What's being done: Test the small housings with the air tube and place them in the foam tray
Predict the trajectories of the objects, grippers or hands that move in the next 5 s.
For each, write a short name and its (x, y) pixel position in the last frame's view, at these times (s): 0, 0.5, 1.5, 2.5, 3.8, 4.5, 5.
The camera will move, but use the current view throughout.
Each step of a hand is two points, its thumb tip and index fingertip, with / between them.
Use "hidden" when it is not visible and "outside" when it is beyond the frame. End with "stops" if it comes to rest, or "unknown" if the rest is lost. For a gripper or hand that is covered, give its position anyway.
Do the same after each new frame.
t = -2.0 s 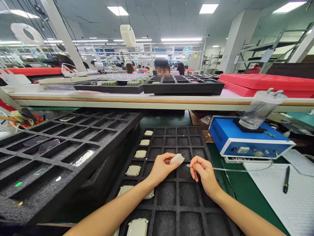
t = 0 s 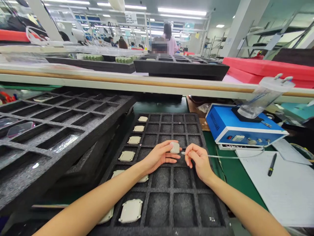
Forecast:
small beige housing: (175, 148) (177, 151) (173, 148) (177, 151) (180, 153) stops
thin clear air tube: (223, 157) (224, 157) (222, 156) (221, 156) (214, 156) stops
left hand: (175, 145)/(178, 143) (177, 150)/(183, 145) (177, 148)/(177, 149) (176, 150)/(181, 146) (182, 156)/(185, 147) stops

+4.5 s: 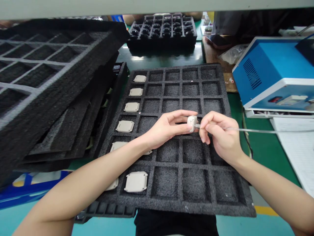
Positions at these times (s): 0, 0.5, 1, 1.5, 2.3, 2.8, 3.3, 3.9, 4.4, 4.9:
thin clear air tube: (255, 131) (255, 130) (255, 131) (255, 131) (256, 131) (256, 131) (273, 129) (275, 130) (275, 130) (271, 129)

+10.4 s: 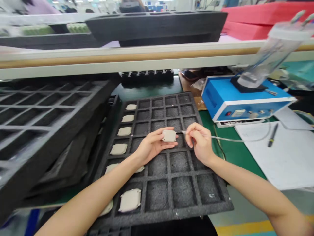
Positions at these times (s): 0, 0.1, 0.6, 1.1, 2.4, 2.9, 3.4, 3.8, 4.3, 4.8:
small beige housing: (169, 136) (168, 137) (149, 121) (139, 148) hidden (135, 148) stops
small beige housing: hidden hidden hidden hidden hidden hidden outside (161, 129) (164, 134) (163, 135)
thin clear air tube: (228, 140) (226, 140) (228, 140) (227, 139) (220, 136) (222, 135) (231, 135) (228, 139) (222, 138) (223, 137)
left hand: (166, 135)/(173, 129) (165, 135)/(173, 130) (149, 124)/(145, 117) (139, 145)/(143, 145) outside unknown
right hand: (189, 132)/(188, 135) (188, 132)/(186, 135) (187, 135)/(186, 137) (185, 136)/(184, 138) (178, 133)/(180, 138) (180, 134)/(179, 137) (181, 138)/(179, 140) (183, 137)/(181, 139) (181, 137)/(180, 141) (180, 137)/(179, 140)

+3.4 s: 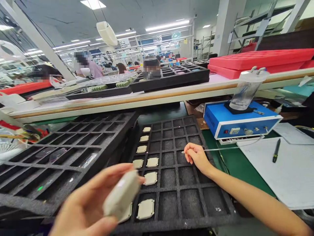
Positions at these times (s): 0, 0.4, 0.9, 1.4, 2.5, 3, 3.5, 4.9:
small beige housing: (122, 195) (171, 145) (174, 149) (173, 150) (170, 150) (173, 150) (173, 149) (178, 152)
thin clear air tube: (226, 148) (224, 151) (218, 150) (219, 149) (218, 148) (219, 149) (219, 148) (212, 148)
left hand: (128, 202)/(136, 164) (169, 144)/(174, 141) (174, 149)/(176, 143) (177, 155)/(174, 146) (168, 145)/(177, 146) (168, 145)/(176, 144) (172, 147)/(176, 143) (179, 152)/(180, 146)

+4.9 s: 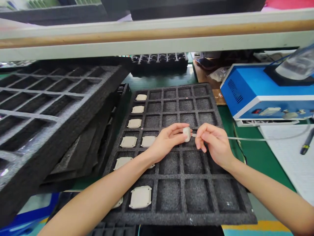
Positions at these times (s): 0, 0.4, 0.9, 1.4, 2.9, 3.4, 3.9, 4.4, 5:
thin clear air tube: (250, 139) (249, 138) (258, 141) (259, 138) (240, 137) (238, 136) (242, 136) (252, 136) (253, 135)

